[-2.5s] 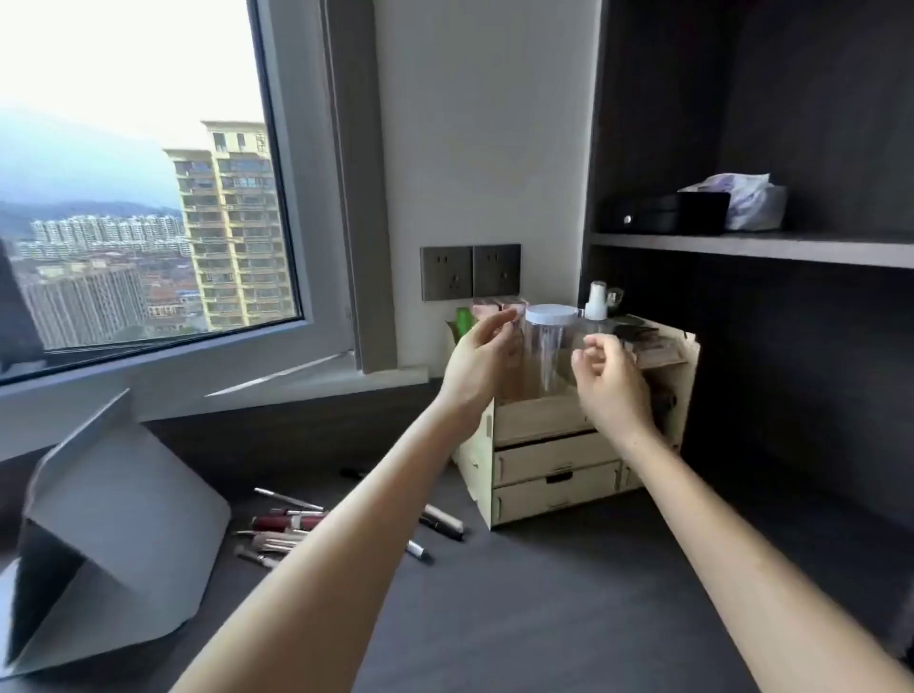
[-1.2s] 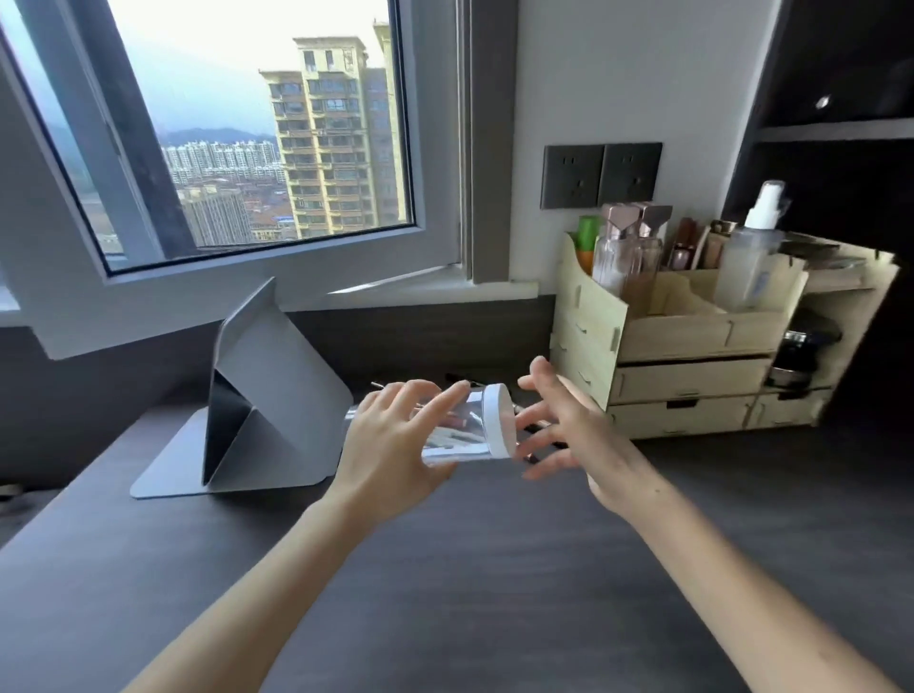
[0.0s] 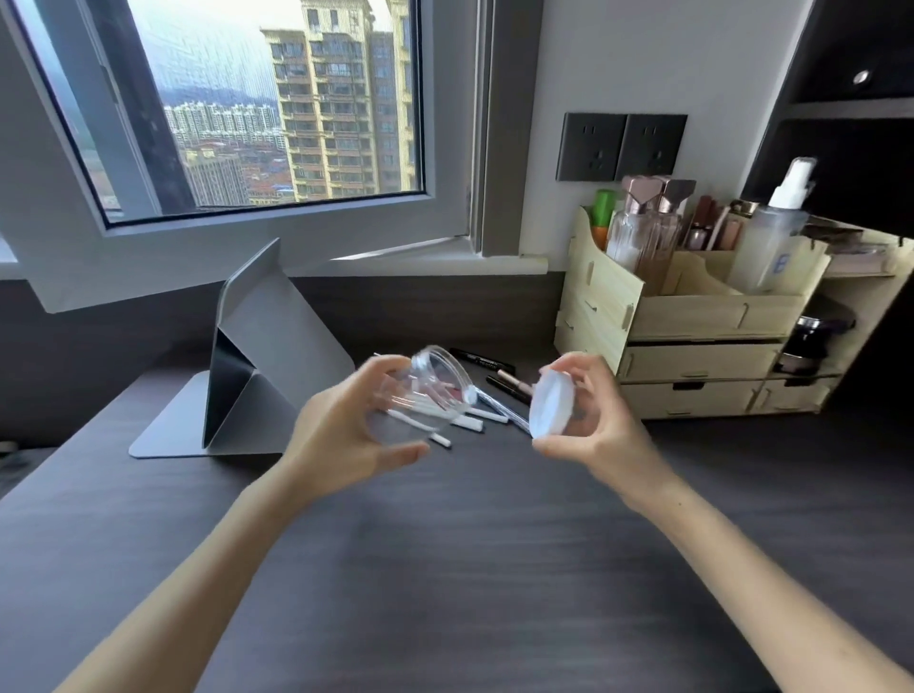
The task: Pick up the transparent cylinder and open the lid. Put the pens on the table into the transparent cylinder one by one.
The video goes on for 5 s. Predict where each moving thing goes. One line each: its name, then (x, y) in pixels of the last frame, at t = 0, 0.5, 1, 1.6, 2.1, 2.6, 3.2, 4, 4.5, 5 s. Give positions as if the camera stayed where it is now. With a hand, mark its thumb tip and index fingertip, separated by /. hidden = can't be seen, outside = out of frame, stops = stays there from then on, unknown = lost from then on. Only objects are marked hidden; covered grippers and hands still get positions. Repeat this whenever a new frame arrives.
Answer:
transparent cylinder jar: (418, 396) (351, 396) (357, 390) (384, 424) (388, 432) stops
white round lid: (551, 404) (538, 479) (525, 475) stops
silver-gray pen: (503, 410) (503, 410) (484, 395) (424, 316) (389, 407) (392, 446) (392, 459) (390, 472) stops
slim black pen: (508, 390) (508, 390) (508, 390) (508, 390) (508, 390) (508, 390) (506, 380) (408, 368) (397, 425) (401, 424)
black pen with white lettering: (483, 360) (483, 360) (483, 360) (483, 360) (483, 360) (483, 360) (483, 360) (471, 357) (466, 355) (471, 284)
left hand: (434, 454)/(418, 365) (377, 392)/(344, 360) (400, 420)/(344, 358) (419, 440)/(383, 381) (422, 456)/(394, 384) (417, 452)/(389, 374) (407, 440)/(382, 378) stops
right hand: (529, 443)/(542, 373) (534, 504)/(534, 472) (495, 396)/(497, 394) (431, 296)/(440, 251) (376, 366)/(365, 348) (508, 361)/(508, 371) (513, 387)/(529, 382) (400, 351)/(402, 353) (475, 348)/(484, 350) (455, 294)/(471, 274)

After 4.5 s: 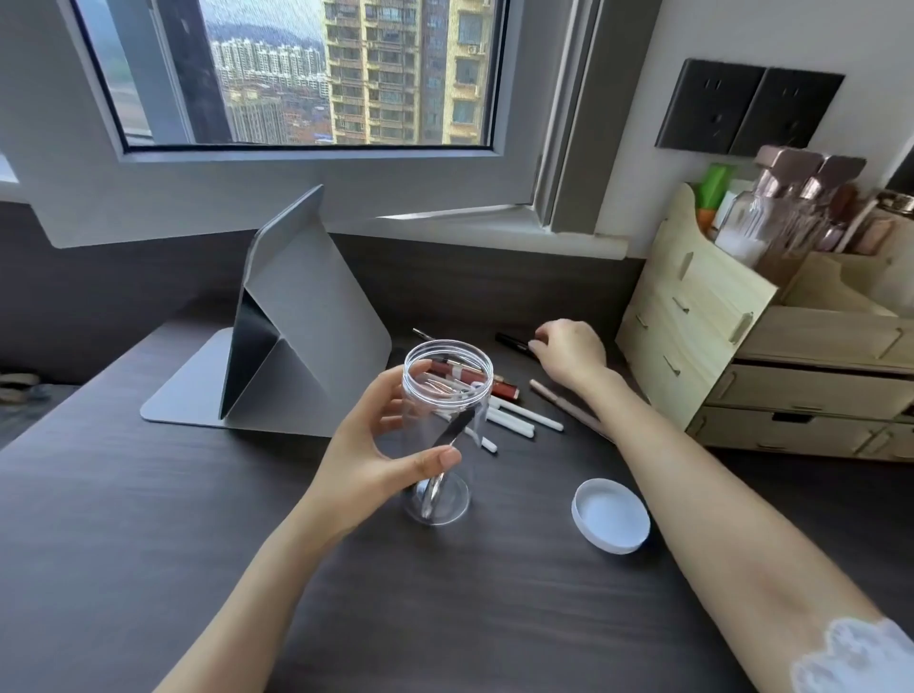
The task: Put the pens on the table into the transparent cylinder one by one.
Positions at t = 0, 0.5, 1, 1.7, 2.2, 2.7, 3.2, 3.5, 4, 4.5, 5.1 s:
transparent cylinder jar: (443, 434) (444, 435) (435, 441) (414, 426) (420, 426) stops
silver-gray pen: (433, 486) (431, 491) (427, 496) (409, 479) (412, 483) hidden hidden hidden hidden hidden hidden
slim black pen: (450, 436) (451, 434) (452, 432) (424, 417) (429, 416) stops
black pen with white lettering: (517, 344) (550, 267) (433, 433) (385, 450) (387, 447) (384, 464) (385, 472) hidden hidden hidden hidden
red pen with white band: (486, 383) (486, 383) (479, 379) (472, 375) (514, 283) (399, 429) (400, 444) stops
gold pen with silver cap: hidden hidden hidden hidden (484, 379) (484, 379) (484, 379) (477, 370) (483, 302) (428, 363) (421, 396)
left hand: (468, 455)/(440, 369) (460, 455)/(439, 374) (456, 459)/(436, 375) (435, 444)/(415, 359) (438, 444)/(414, 359) (441, 446)/(418, 366) stops
right hand: (531, 338)/(539, 341) (531, 277)/(555, 254) (449, 356)/(429, 367) (496, 381)/(504, 368) (585, 267)/(570, 264) (388, 362)/(396, 353) (497, 373)/(500, 372) (501, 368)/(504, 370) (542, 274)/(557, 265) (430, 350)/(430, 327) (489, 336)/(487, 339)

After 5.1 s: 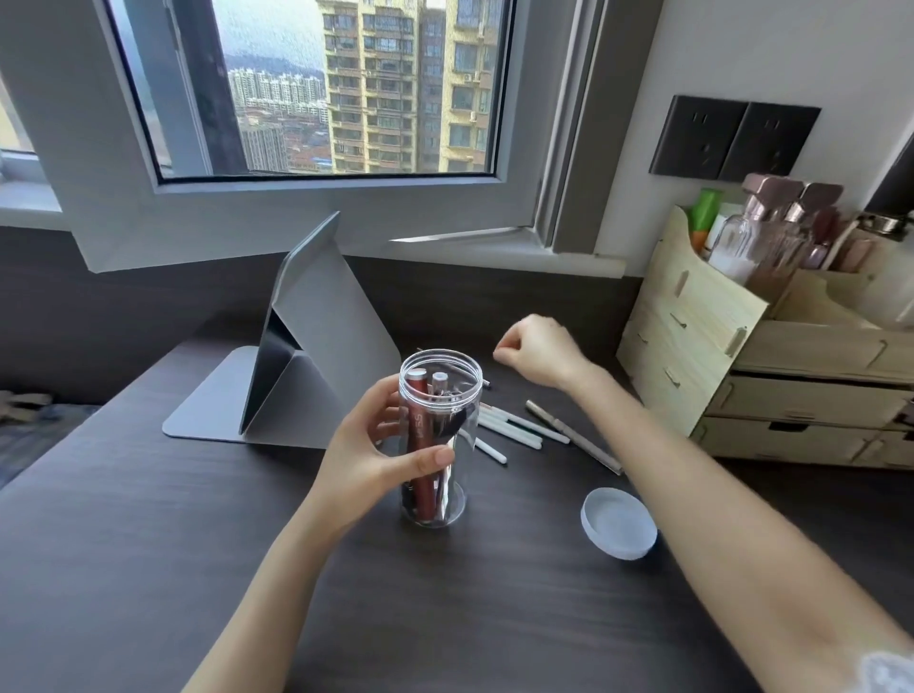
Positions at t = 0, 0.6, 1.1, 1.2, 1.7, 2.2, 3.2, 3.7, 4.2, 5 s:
transparent cylinder jar: (437, 440) (429, 434) (431, 439) (428, 438) (432, 438) (432, 438) (432, 438) (435, 445) (409, 453) (411, 455)
red pen with white band: (420, 449) (413, 443) (416, 447) (413, 445) (417, 447) (417, 447) (417, 447) (425, 457) (395, 474) (399, 478)
shiny silver pen: (481, 381) (491, 304) (481, 322) (493, 282) (439, 293) (437, 314) hidden hidden hidden hidden
beige pen: (574, 437) (574, 437) (574, 437) (574, 437) (574, 437) (574, 437) (587, 317) (442, 402) (419, 478) (423, 484)
white makeup brush: (487, 449) (487, 449) (487, 449) (487, 449) (487, 449) (487, 449) (487, 449) (487, 449) (456, 427) (463, 325)
left hand: (456, 455)/(432, 385) (447, 453)/(427, 383) (453, 458)/(431, 381) (451, 455)/(419, 359) (428, 266)/(425, 253) (431, 273)/(420, 242) (451, 359)/(452, 340) (450, 418)/(453, 354) (411, 443)/(412, 364) (416, 439)/(415, 363)
right hand: (496, 351)/(494, 354) (532, 314)/(529, 319) (534, 251)/(522, 267) (575, 239)/(562, 248) (520, 323)/(500, 338) (599, 373)/(588, 382) (575, 316)/(599, 303) (420, 348)/(440, 377) (465, 434)/(479, 427) (448, 328)/(447, 334)

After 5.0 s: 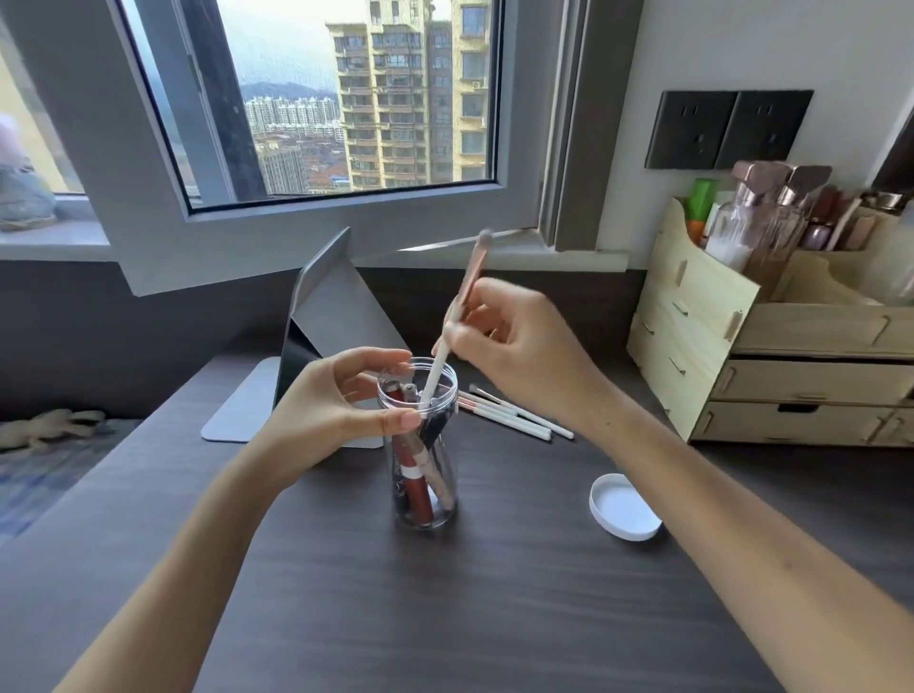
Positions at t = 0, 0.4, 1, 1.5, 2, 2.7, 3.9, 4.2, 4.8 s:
white makeup brush: (454, 321) (423, 457) (421, 463) (420, 469) (421, 472) stops
white makeup brush: (530, 416) (530, 416) (525, 420) (505, 287) (424, 446) (432, 465) stops
small white makeup brush: hidden hidden hidden (499, 417) (499, 417) (480, 404) (438, 429) (439, 432) hidden
white makeup brush with fluffy tip: (507, 421) (507, 421) (507, 421) (507, 421) (507, 421) (507, 421) (507, 421) (489, 416) (436, 327)
right hand: (445, 326)/(445, 331) (427, 336)/(422, 368) (517, 410)/(531, 426) (500, 287)/(504, 285) (412, 356)/(408, 351) (484, 399)/(500, 405) (498, 395)/(509, 399) (505, 416)/(521, 422) (430, 358)/(437, 371)

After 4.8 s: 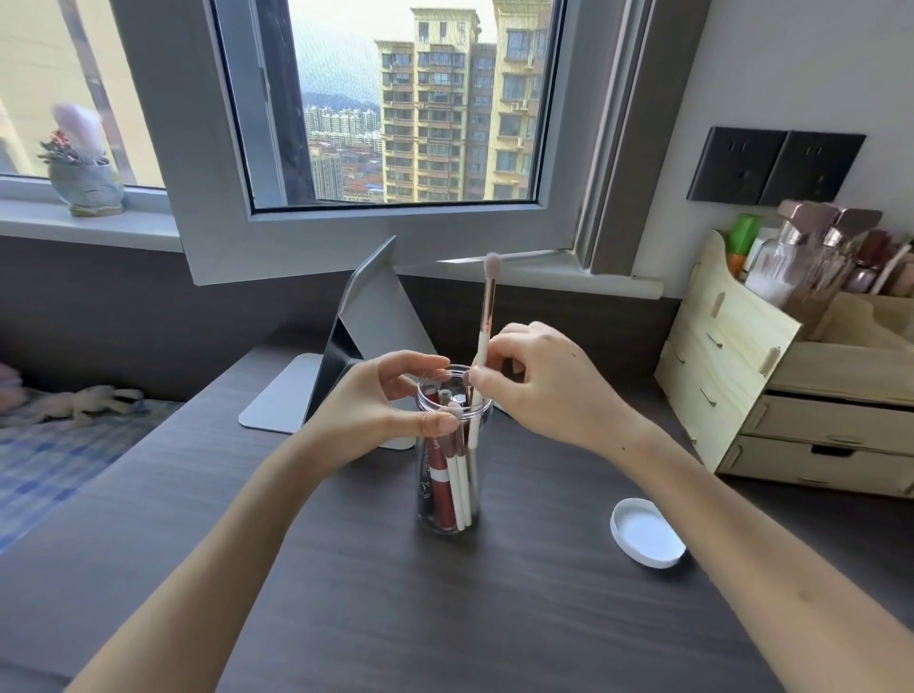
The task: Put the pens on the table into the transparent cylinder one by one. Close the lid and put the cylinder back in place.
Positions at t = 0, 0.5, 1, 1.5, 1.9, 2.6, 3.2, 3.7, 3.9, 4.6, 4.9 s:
transparent cylinder jar: (451, 451) (451, 452) (450, 448) (450, 449) (450, 447) (472, 453) (507, 467) stops
white round lid: (647, 533) (647, 533) (647, 533) (647, 533) (647, 533) (620, 500) (543, 395) (528, 401) (525, 407) (508, 406) (509, 403)
red pen with white band: (440, 474) (439, 475) (438, 469) (438, 471) (437, 467) (464, 485) (499, 489) (497, 493) (497, 492) (494, 491) (498, 497)
white makeup brush: (454, 479) (453, 479) (452, 475) (452, 478) (452, 473) (481, 486) hidden hidden hidden hidden hidden
white makeup brush: (463, 474) (460, 475) (460, 471) (461, 474) (462, 471) (489, 484) hidden hidden hidden hidden hidden
white makeup brush with fluffy tip: (483, 336) (467, 444) (467, 440) (470, 455) (471, 455) (495, 460) hidden hidden hidden hidden hidden
thin white angled makeup brush: (512, 408) (512, 408) (538, 351) (498, 335) (475, 423) hidden hidden hidden hidden hidden hidden
left hand: (456, 425)/(457, 366) (455, 427)/(456, 366) (460, 417)/(467, 334) (462, 398)/(476, 390) (443, 381)/(451, 350) (499, 468)/(474, 399) (530, 476)/(508, 407) (534, 472)/(512, 399) (532, 473)/(511, 401) (532, 474)/(512, 402) (532, 479)/(514, 411)
right hand: (470, 366)/(474, 379) (514, 379)/(519, 392) (536, 376)/(531, 387) (484, 345)/(487, 355) (461, 340)/(455, 325) (583, 492)/(579, 458) (540, 411)/(561, 394) (503, 412)/(504, 345) (521, 357)/(488, 313) (472, 392)/(450, 342) (484, 432)/(478, 376)

